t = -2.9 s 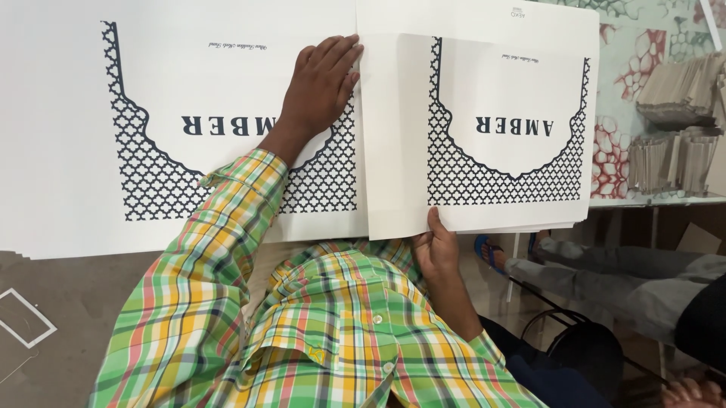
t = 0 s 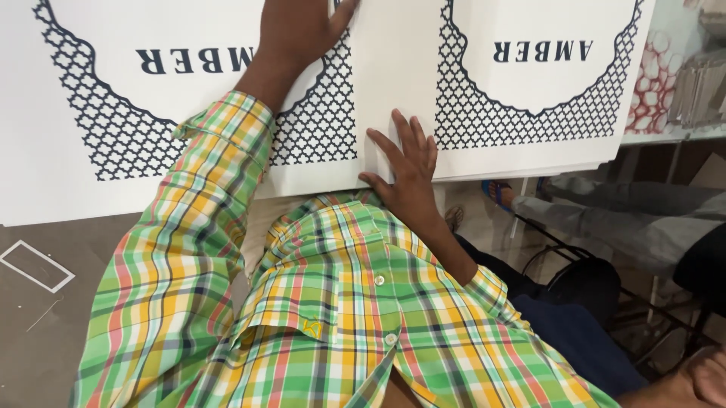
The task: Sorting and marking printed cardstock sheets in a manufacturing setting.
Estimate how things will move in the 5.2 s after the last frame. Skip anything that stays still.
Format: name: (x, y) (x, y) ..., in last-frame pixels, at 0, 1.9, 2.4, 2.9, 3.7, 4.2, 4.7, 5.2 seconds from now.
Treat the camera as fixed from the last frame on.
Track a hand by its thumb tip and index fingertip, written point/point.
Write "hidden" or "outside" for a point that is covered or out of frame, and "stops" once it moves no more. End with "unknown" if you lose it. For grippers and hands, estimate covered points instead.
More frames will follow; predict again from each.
white AMBER printed cardstock sheet: (499, 51) (515, 43) stops
white AMBER printed cardstock sheet: hidden hidden hidden hidden outside outside outside (211, 71)
right hand: (360, 178)/(370, 135) (359, 179)/(369, 134) (359, 178)/(371, 133) (385, 140)/(380, 130) (383, 119)/(390, 107) (380, 119)/(390, 103) (381, 119)/(389, 105) (397, 108)/(406, 76)

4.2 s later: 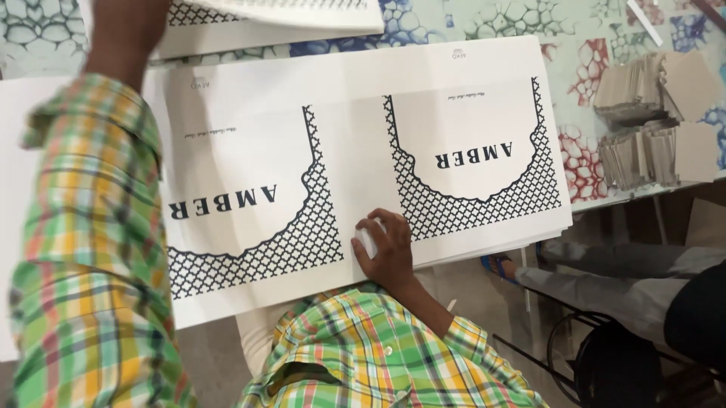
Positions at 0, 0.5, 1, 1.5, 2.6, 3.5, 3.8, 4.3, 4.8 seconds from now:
white AMBER printed cardstock sheet: (261, 9) (240, 110) (215, 230) (204, 219) (200, 203) (187, 225) stops
right hand: (356, 241)/(360, 228) (356, 241)/(360, 229) (368, 229)/(371, 201) (347, 217)/(354, 191) (343, 226)/(346, 196) (344, 283)/(341, 238) (350, 224)/(346, 217) (351, 220)/(351, 212) (351, 220)/(355, 217)

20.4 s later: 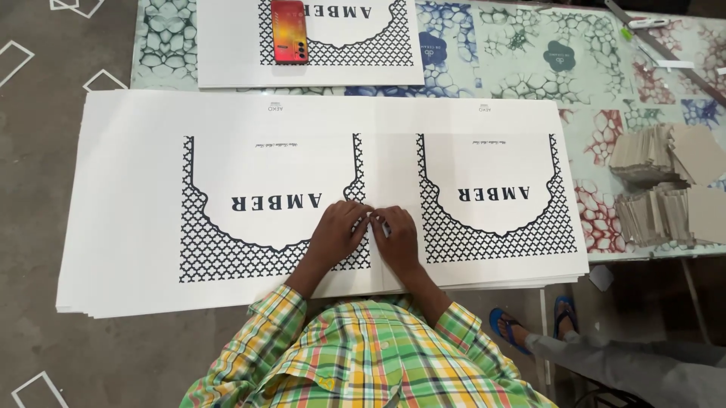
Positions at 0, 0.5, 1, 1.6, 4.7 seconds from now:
white AMBER printed cardstock sheet: (240, 197) (240, 197) (240, 197) (239, 200) (238, 180)
left hand: (366, 221)/(369, 212) (366, 222)/(369, 212) (366, 222)/(369, 213) (344, 204)/(341, 185) (355, 194)/(346, 173)
right hand: (374, 219)/(376, 215) (374, 220)/(375, 217) (373, 221)/(375, 217) (378, 219)/(376, 209) outside

